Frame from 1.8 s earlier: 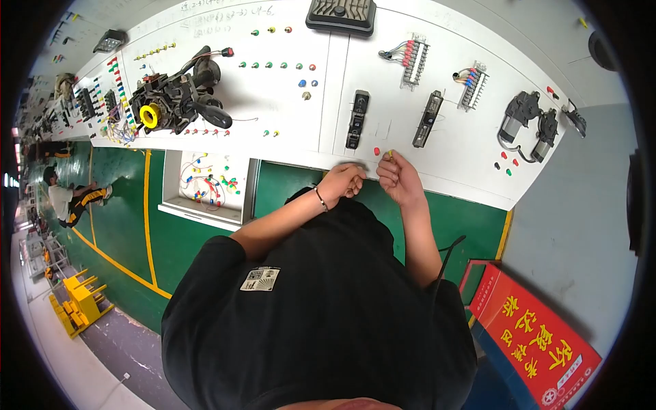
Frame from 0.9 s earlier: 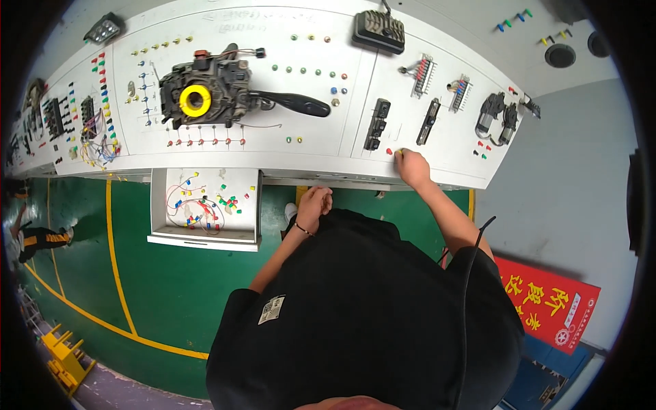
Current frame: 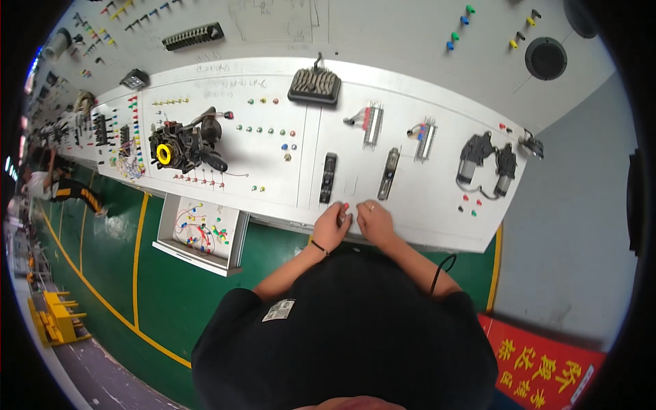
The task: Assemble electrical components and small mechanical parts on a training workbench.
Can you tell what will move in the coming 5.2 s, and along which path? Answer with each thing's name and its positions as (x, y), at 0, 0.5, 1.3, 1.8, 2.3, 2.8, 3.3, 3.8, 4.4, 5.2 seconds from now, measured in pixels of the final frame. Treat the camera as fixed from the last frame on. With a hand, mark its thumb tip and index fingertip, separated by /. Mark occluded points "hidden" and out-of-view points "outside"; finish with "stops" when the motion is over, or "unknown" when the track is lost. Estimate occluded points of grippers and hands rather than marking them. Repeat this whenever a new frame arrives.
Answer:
left hand: (350, 216)/(344, 212) (347, 203)/(340, 212) (348, 207)/(341, 213) (351, 201)/(344, 208) (355, 205)/(350, 216) (348, 211)/(348, 204) (352, 208)/(345, 208) (342, 205)/(343, 218) stops
right hand: (360, 214)/(359, 209) (355, 215)/(357, 212) (358, 214)/(355, 209) (359, 211)/(358, 204) (365, 212)/(361, 209) (356, 210)/(362, 207) (355, 213)/(359, 208) (360, 213)/(354, 222) stops

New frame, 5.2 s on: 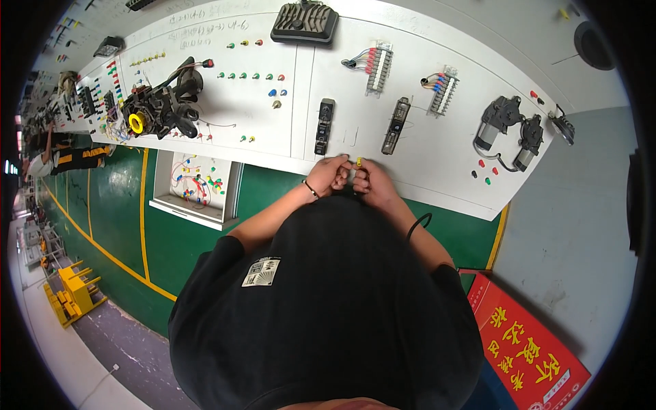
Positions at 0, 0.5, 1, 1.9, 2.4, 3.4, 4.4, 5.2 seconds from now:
right hand: (362, 157)/(355, 167) (361, 157)/(358, 169) (361, 156)/(356, 168) (360, 160)/(354, 168) (361, 159)/(359, 169) (362, 158)/(355, 164) (364, 159)/(353, 169) (366, 174)/(360, 184)

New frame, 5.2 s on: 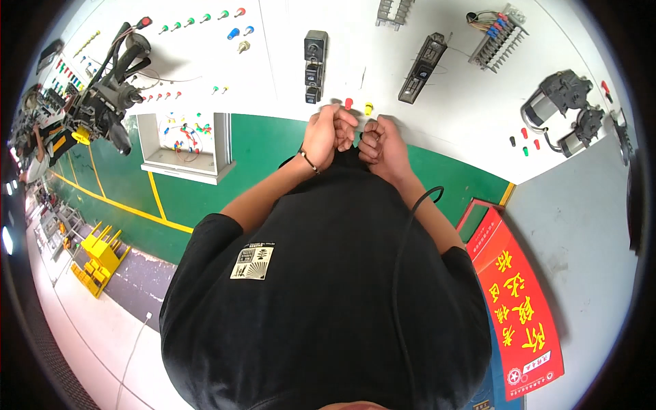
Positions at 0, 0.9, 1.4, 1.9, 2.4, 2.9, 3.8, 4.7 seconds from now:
yellow terminal cap: (369, 109) (364, 110) (359, 111) (355, 106) (355, 106) (349, 104) stops
left hand: (340, 104)/(350, 120) (367, 119)/(357, 124) (371, 115)/(359, 123) (366, 111)/(354, 105) (366, 106)/(356, 105) (359, 108)/(351, 103) (362, 105)/(352, 107) (358, 104)/(346, 100)
right hand: (379, 117)/(370, 130) (381, 123)/(375, 138) (390, 129)/(382, 143) (405, 131)/(399, 145) (420, 129)/(414, 142) (459, 134)/(456, 139) (518, 141)/(518, 142) (520, 141)/(519, 144)

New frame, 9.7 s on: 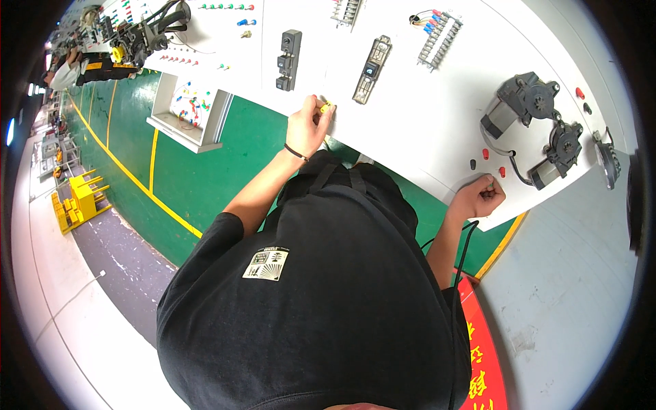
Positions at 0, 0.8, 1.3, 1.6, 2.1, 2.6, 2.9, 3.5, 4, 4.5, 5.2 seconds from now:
yellow terminal cap: (325, 108) (325, 108) (325, 109) (326, 110) (325, 109) (327, 107) (287, 115) hidden hidden hidden hidden
left hand: (332, 110)/(322, 104) (330, 109)/(321, 103) (333, 112)/(324, 106) (334, 111)/(324, 107) (331, 109)/(323, 106) (334, 110)/(326, 106) (293, 115)/(287, 114) (183, 121)/(173, 124) (276, 112)/(279, 108) (259, 21)/(249, 28) (270, 17)/(264, 24)
right hand: (490, 175)/(490, 181) (490, 176)/(489, 180) (491, 175)/(490, 180) (491, 176)/(490, 181) (491, 176)/(491, 181) (490, 176)/(489, 180) (493, 177)/(491, 181) (493, 169)/(491, 173) (496, 183)/(495, 188) (504, 175)/(496, 183) (505, 181)/(497, 186)

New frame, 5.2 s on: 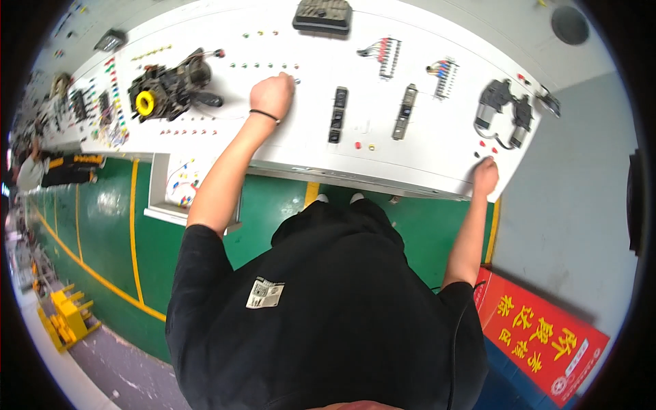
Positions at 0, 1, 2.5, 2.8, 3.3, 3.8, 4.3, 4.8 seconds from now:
left hand: (287, 81)/(278, 89) (438, 178)/(433, 182) (465, 156)/(469, 149) (463, 155)/(466, 147) (460, 152)/(456, 157) (465, 152)/(463, 161) stops
right hand: (491, 155)/(485, 164) (476, 158)/(479, 157) (473, 160)/(477, 158) (474, 162)/(478, 157) (476, 164)/(478, 164) (478, 157)/(467, 162) (477, 157)/(471, 160) (477, 156)/(473, 161)

